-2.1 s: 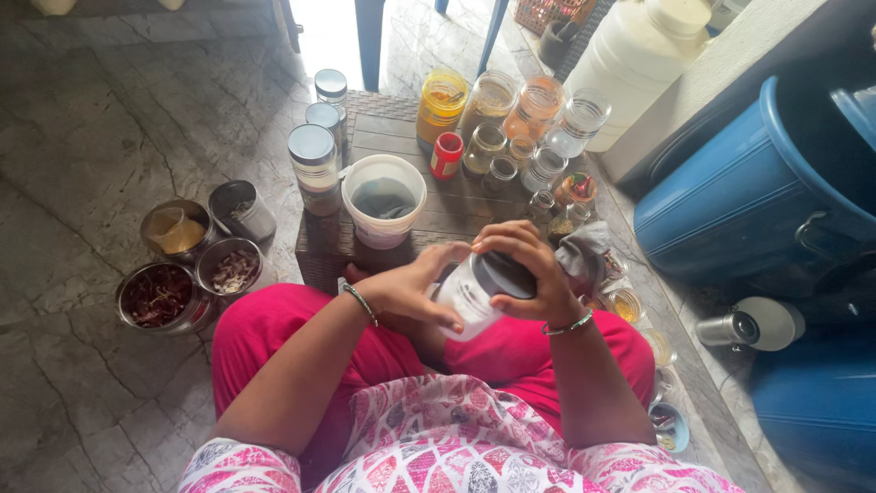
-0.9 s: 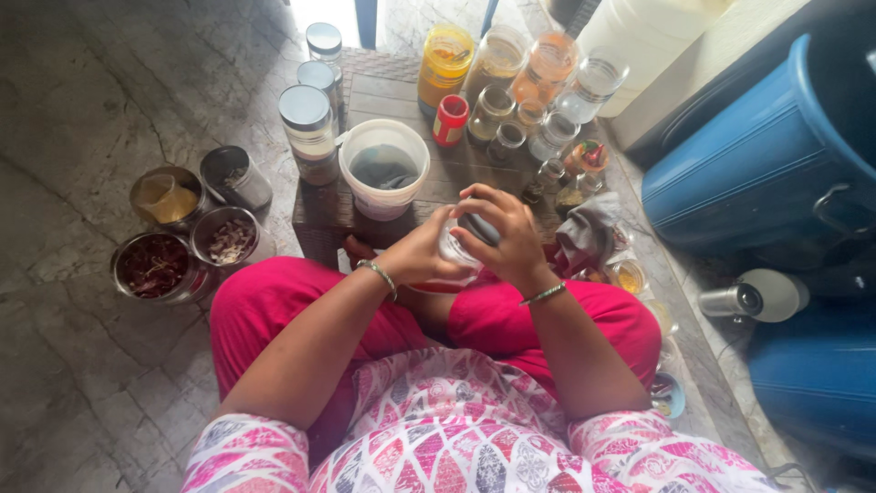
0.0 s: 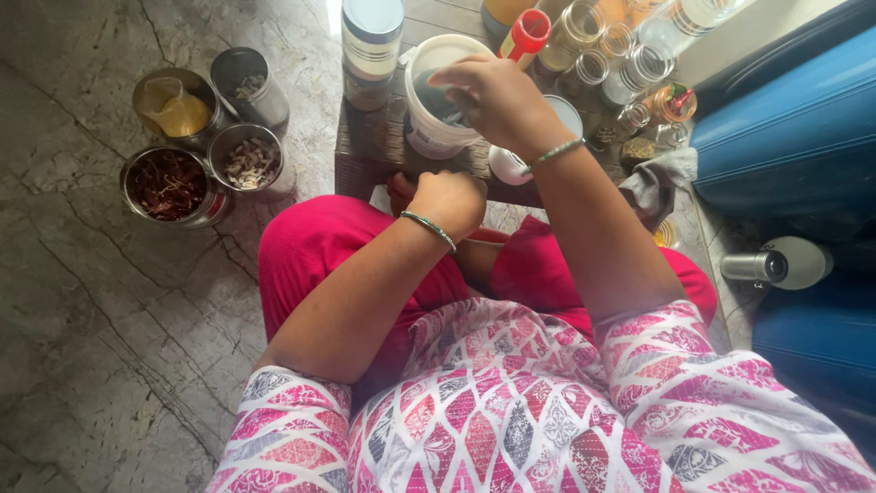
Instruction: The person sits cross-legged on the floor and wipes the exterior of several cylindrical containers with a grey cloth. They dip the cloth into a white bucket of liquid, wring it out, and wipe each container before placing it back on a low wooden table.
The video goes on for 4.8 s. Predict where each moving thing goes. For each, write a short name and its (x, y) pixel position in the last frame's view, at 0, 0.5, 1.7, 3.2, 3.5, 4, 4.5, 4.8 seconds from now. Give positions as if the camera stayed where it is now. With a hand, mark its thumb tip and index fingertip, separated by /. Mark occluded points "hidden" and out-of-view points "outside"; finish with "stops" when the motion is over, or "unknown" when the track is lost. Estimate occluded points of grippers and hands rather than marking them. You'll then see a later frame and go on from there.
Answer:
left hand: (469, 205)/(469, 202) (482, 212)/(474, 204) (490, 232)/(480, 208) (496, 224)/(489, 204) (497, 236)/(488, 209) (498, 232)/(489, 209) (499, 228)/(488, 208) (493, 224)/(487, 202)
right hand: (451, 100)/(435, 83) (456, 120)/(451, 118) (461, 115)/(443, 112) (459, 135)/(441, 105) (475, 137)/(448, 106) (480, 123)/(445, 101) (454, 123)/(439, 96) (463, 143)/(451, 128)

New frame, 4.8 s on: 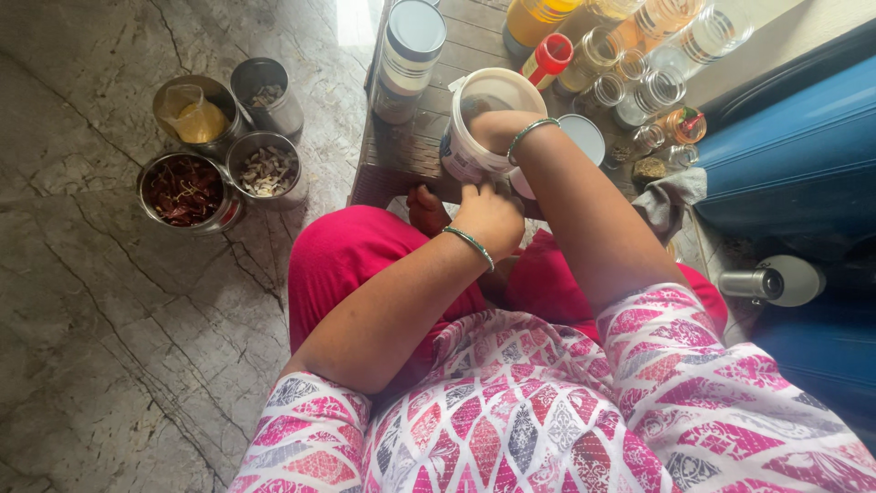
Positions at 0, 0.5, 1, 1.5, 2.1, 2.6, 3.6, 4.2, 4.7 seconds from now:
grey wiping cloth: (478, 108) (478, 118) (524, 85) (514, 84) (499, 94) (497, 75) (506, 88) (509, 79) (500, 83)
left hand: (513, 239)/(507, 217) (516, 234)/(507, 208) (518, 248)/(502, 219) (514, 245)/(504, 226) (522, 251)/(508, 228) (521, 253)/(509, 227) (521, 256)/(508, 231) (522, 255)/(510, 235) (231, 57)/outside
right hand: (483, 157)/(471, 141) (486, 148)/(473, 132) (503, 102)/(507, 76) (493, 107)/(496, 77) (479, 100)/(479, 82) (477, 79)/(478, 77) (514, 43)/(483, 82) (500, 54)/(491, 73) (500, 49)/(507, 86)

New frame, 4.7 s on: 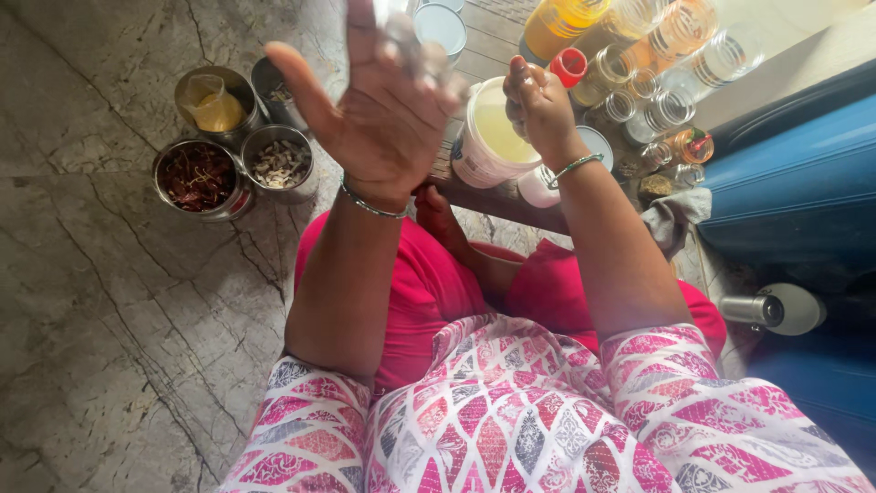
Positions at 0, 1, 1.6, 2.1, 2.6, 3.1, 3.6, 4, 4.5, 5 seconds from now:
white jar with grey lid: (550, 178) (550, 178) (550, 178) (550, 178) (550, 178) (550, 178) (550, 178) (550, 178) (550, 178) (577, 196)
grey wiping cloth: (520, 93) hidden hidden (543, 76) (546, 68) (531, 85) (596, 83) (676, 191) (641, 148) (602, 200)
left hand: (274, 53)/(383, 4) (262, 57)/outside (317, 25)/(352, 6) (448, 404)/(497, 397) (401, 430)/(475, 431) (356, 385)/(463, 414) (468, 302)/(468, 264) (512, 263)/(532, 218) (583, 222)/(534, 153) (586, 236)/(578, 153)
right hand: (523, 60)/(527, 96) (519, 68)/(523, 106) (539, 61)/(538, 102) (518, 88)/(542, 39) (540, 53)/(536, 33) (523, 50)/(528, 95) (580, 112)/(613, 47) (668, 188)/(689, 172) (634, 139)/(650, 122) (598, 226)/(590, 201)

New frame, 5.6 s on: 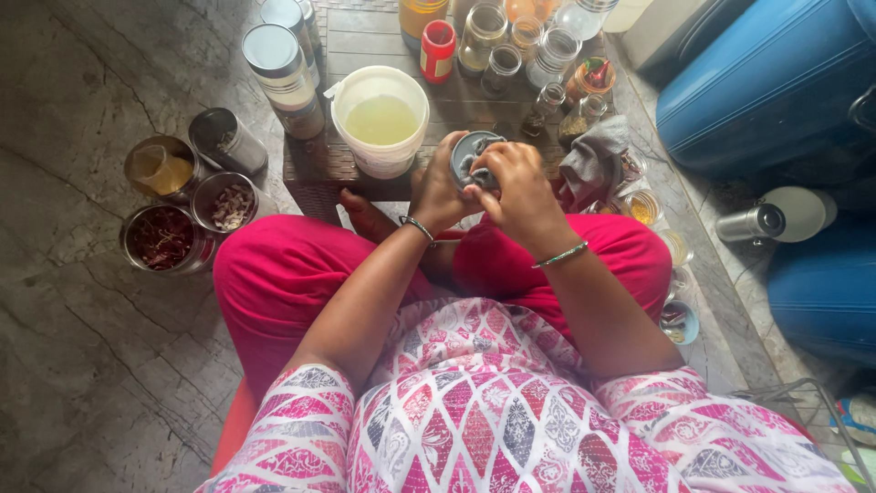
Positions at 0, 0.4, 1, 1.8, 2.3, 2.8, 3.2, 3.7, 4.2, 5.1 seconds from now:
white jar with grey lid: (472, 164) (470, 162) (469, 169) (461, 161) (472, 161) (468, 150) (459, 153) (465, 146) (463, 153) (450, 157)
grey wiping cloth: (482, 167) (476, 145) (471, 160) (462, 148) (499, 157) (461, 176) (461, 130) (478, 167) (469, 124) (446, 135)
left hand: (497, 196)/(464, 128) (498, 194)/(462, 129) (494, 198)/(466, 133) (490, 193)/(461, 130) (489, 196)/(463, 133) (471, 174)/(452, 127) (487, 186)/(457, 123) stops
right hand: (473, 192)/(477, 167) (474, 153)/(469, 125) (476, 170)/(464, 149) (460, 151)/(461, 134) (495, 160)/(493, 148) (460, 181)/(457, 163) (460, 137)/(465, 118) (485, 181)/(474, 154) (469, 132)/(470, 106) (445, 138)/(451, 102)

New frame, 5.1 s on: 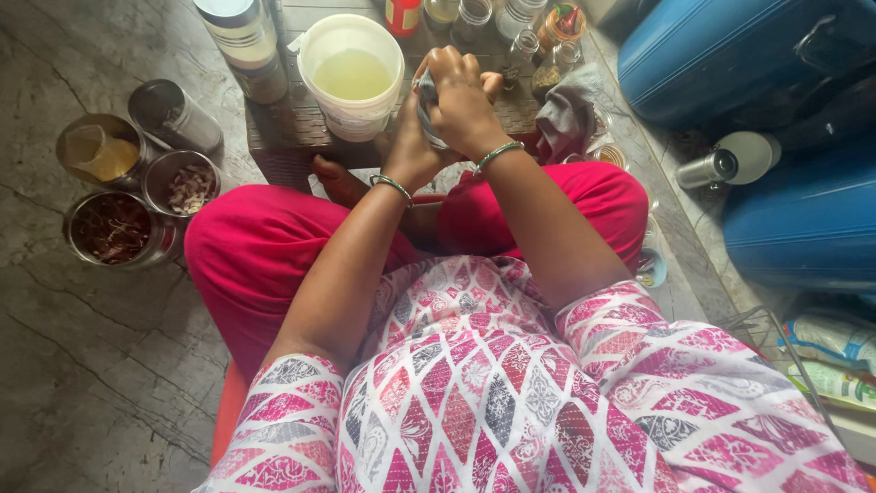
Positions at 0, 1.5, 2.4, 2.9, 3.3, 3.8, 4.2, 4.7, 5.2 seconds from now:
white jar with grey lid: (433, 118) (450, 108) (457, 114) hidden hidden hidden hidden (461, 140) (450, 144)
grey wiping cloth: (427, 93) (530, 94) (555, 80) (440, 131) (422, 129) (424, 118) (435, 143) (492, 144) (482, 155)
left hand: (475, 149)/(438, 88) (471, 143)/(431, 83) (476, 150)/(438, 84) (427, 106)/(442, 117) (462, 131)/(450, 108) (463, 157)/(446, 127) (458, 163)/(437, 116) (428, 150)/(437, 136) (431, 153)/(418, 131)
right hand: (426, 96)/(430, 55) (550, 68)/(541, 62) outside (443, 107)/(436, 104) (407, 90)/(421, 69) (419, 65)/(424, 49) (425, 150)/(422, 116) (506, 119)/(508, 102) (504, 132)/(488, 107)

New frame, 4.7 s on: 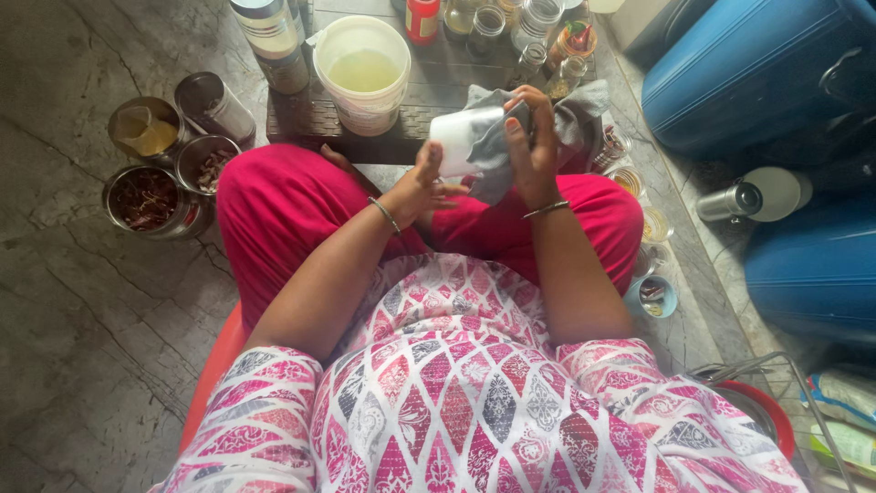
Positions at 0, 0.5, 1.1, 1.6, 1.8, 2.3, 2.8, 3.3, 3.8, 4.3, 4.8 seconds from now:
white jar with grey lid: (468, 141) (457, 143) (464, 157) (457, 151) (468, 155) (458, 161) (464, 157) (465, 156) (472, 154) (465, 157) (474, 153)
grey wiping cloth: (495, 144) (485, 153) (495, 169) (484, 164) (494, 166) (484, 163) (488, 167) (494, 161) (501, 161) (494, 164) (501, 161)
left hand: (437, 147)/(449, 141) (439, 151)/(431, 134) (448, 160)/(432, 116) (457, 163)/(434, 133) (466, 194)/(455, 132) (431, 130)/(459, 157) (469, 191)/(451, 133) (424, 132)/(449, 156) (471, 195)/(459, 135) (445, 145)/(442, 153) (473, 194)/(473, 142)
right hand: (509, 121)/(514, 107) (507, 132)/(494, 110) (504, 125)/(492, 110) (498, 131)/(491, 113) (508, 122)/(493, 115) (488, 139)/(485, 116) (498, 130)/(494, 122) (500, 138)/(506, 120) (515, 124)/(511, 112) (509, 133)/(508, 113) (516, 122)/(502, 111)

